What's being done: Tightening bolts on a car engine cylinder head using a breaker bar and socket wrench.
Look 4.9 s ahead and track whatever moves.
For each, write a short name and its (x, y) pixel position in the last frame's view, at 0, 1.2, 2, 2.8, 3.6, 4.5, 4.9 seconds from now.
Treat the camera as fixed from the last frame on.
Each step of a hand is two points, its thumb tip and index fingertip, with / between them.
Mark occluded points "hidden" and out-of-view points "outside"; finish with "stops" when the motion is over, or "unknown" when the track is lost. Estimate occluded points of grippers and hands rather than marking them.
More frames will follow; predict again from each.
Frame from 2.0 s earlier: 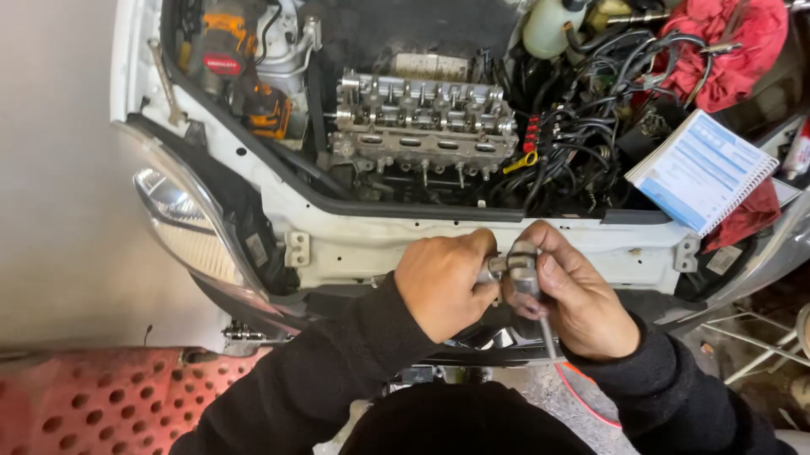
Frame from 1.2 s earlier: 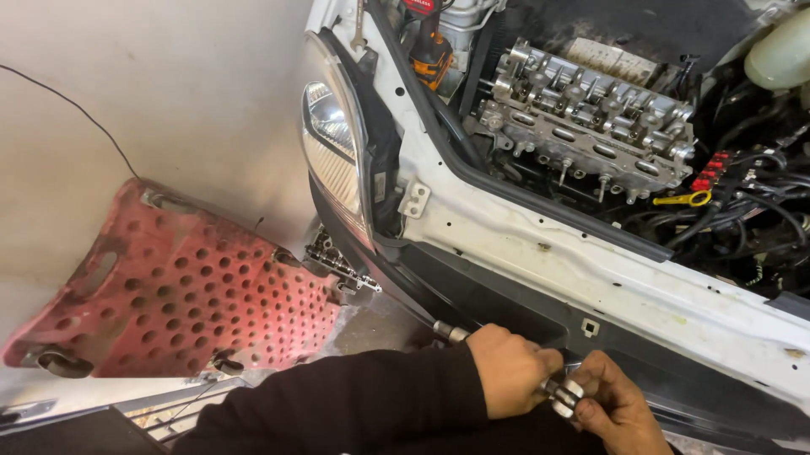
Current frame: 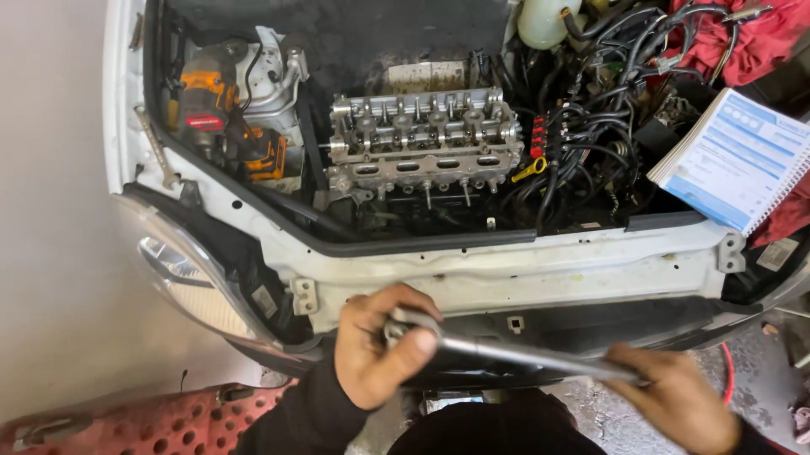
long steel breaker bar: (521, 356) (519, 65) (523, 70) (531, 80) (538, 92) (528, 133) (525, 145)
left hand: (435, 342)/(440, 328) (420, 78)/(430, 97) (425, 79)/(433, 100) (425, 79)/(431, 94) (447, 53)/(452, 75) (449, 57)/(448, 81) (446, 56)/(442, 83)
right hand: (597, 384)/(595, 364) (570, 59)/(593, 49) (576, 67)/(596, 55) (597, 75)/(608, 60) (585, 104)/(617, 100) (569, 166)/(595, 163) (567, 185)/(600, 193)

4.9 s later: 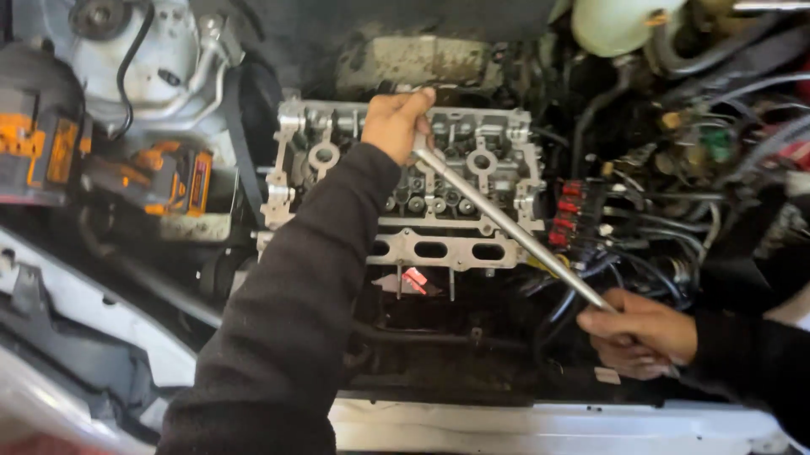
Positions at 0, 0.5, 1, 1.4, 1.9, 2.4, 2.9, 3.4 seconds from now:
long steel breaker bar: (538, 250) (448, 277) (386, 312) (389, 296) (571, 217) (575, 143) (558, 223) (564, 233)
left hand: (429, 87)/(423, 126) (438, 95)/(439, 125) (443, 93)/(448, 126) (434, 94)/(446, 124) (406, 101)/(421, 133) (391, 90)/(413, 129) (415, 91)/(431, 117) (419, 81)/(435, 130)
right hand: (591, 313)/(636, 336) (448, 379)/(470, 424) (343, 389)/(339, 442) (356, 373)/(346, 422) (639, 278)/(663, 268) (667, 174)/(687, 167) (611, 289)/(659, 322) (613, 285)/(659, 327)

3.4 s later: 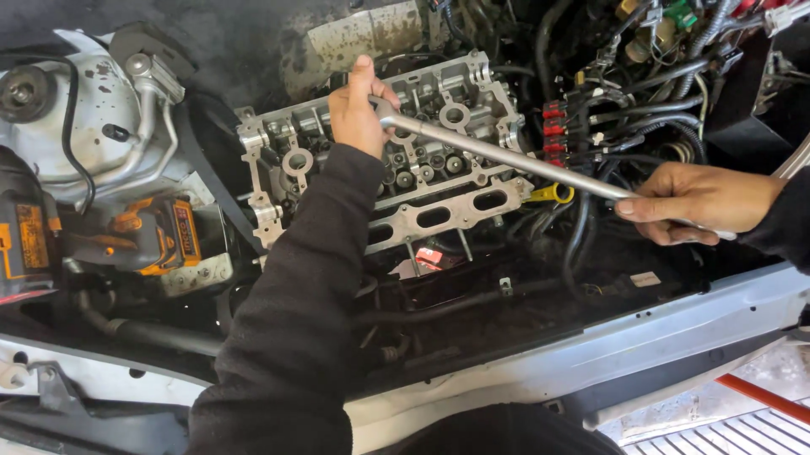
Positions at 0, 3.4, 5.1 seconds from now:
long steel breaker bar: (551, 172) (415, 287) (513, 30)
left hand: (357, 57)/(391, 104) (377, 90)/(399, 114) (346, 37)/(359, 46)
right hand: (615, 210)/(673, 239) (414, 375)/(428, 422) (618, 33)/(648, 23)

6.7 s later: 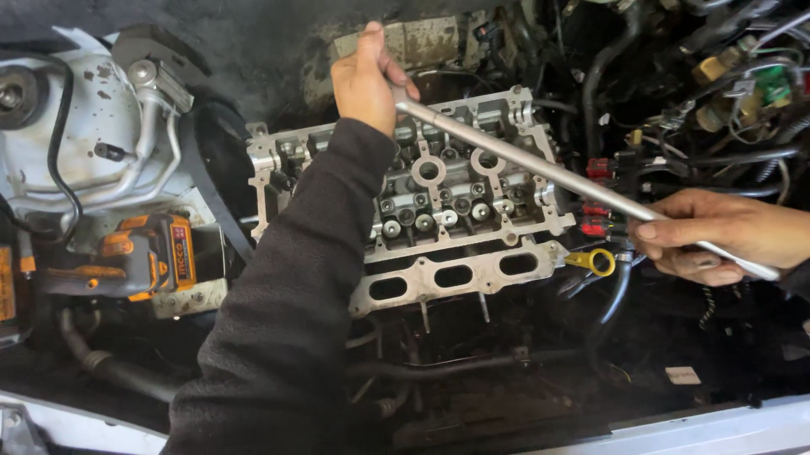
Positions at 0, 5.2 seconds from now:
long steel breaker bar: (576, 183) outside
left hand: (366, 26)/(392, 80) (329, 33)/(385, 26)

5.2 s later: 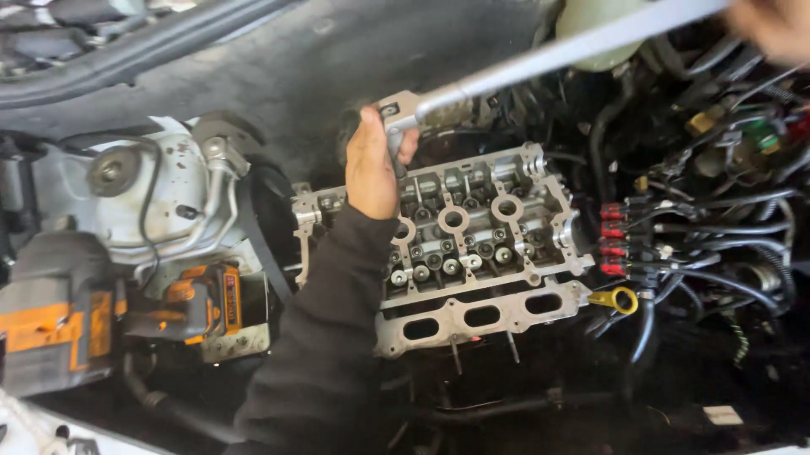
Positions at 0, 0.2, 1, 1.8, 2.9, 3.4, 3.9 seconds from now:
long steel breaker bar: (582, 47) (637, 260) outside outside (573, 113) (514, 85) (517, 89)
steel socket with extension: (396, 154) (389, 196) (356, 384) outside (403, 174) (401, 166) (398, 172)
left hand: (361, 111)/(405, 102) (420, 155)/(470, 184) outside/(455, 426) outside (399, 132)/(424, 161) (388, 135)/(407, 145) (388, 138)/(407, 157)

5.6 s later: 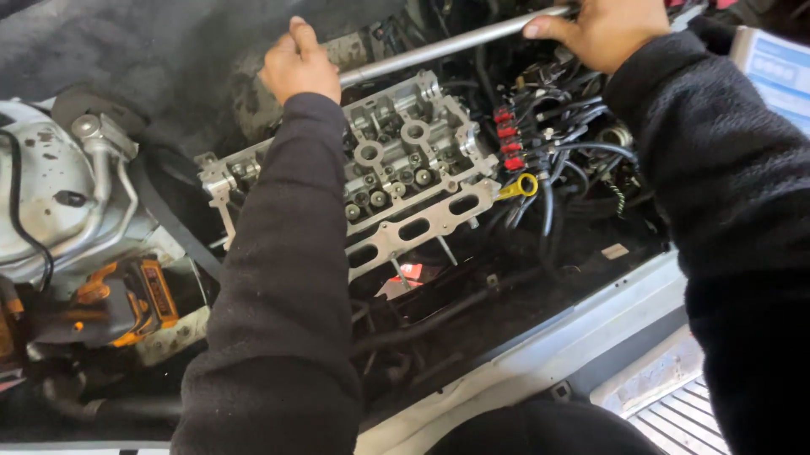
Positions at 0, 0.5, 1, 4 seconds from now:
long steel breaker bar: (468, 40) (462, 27) (468, 55) (365, 268)
left hand: (295, 12)/(319, 51) (298, 7)/(322, 47) (307, 13)/(324, 51) (323, 74)/(335, 94)
right hand: (535, 33)/(578, 26) (573, 19)/(573, 9) (550, 64)/(562, 56) (363, 349)/(388, 388)

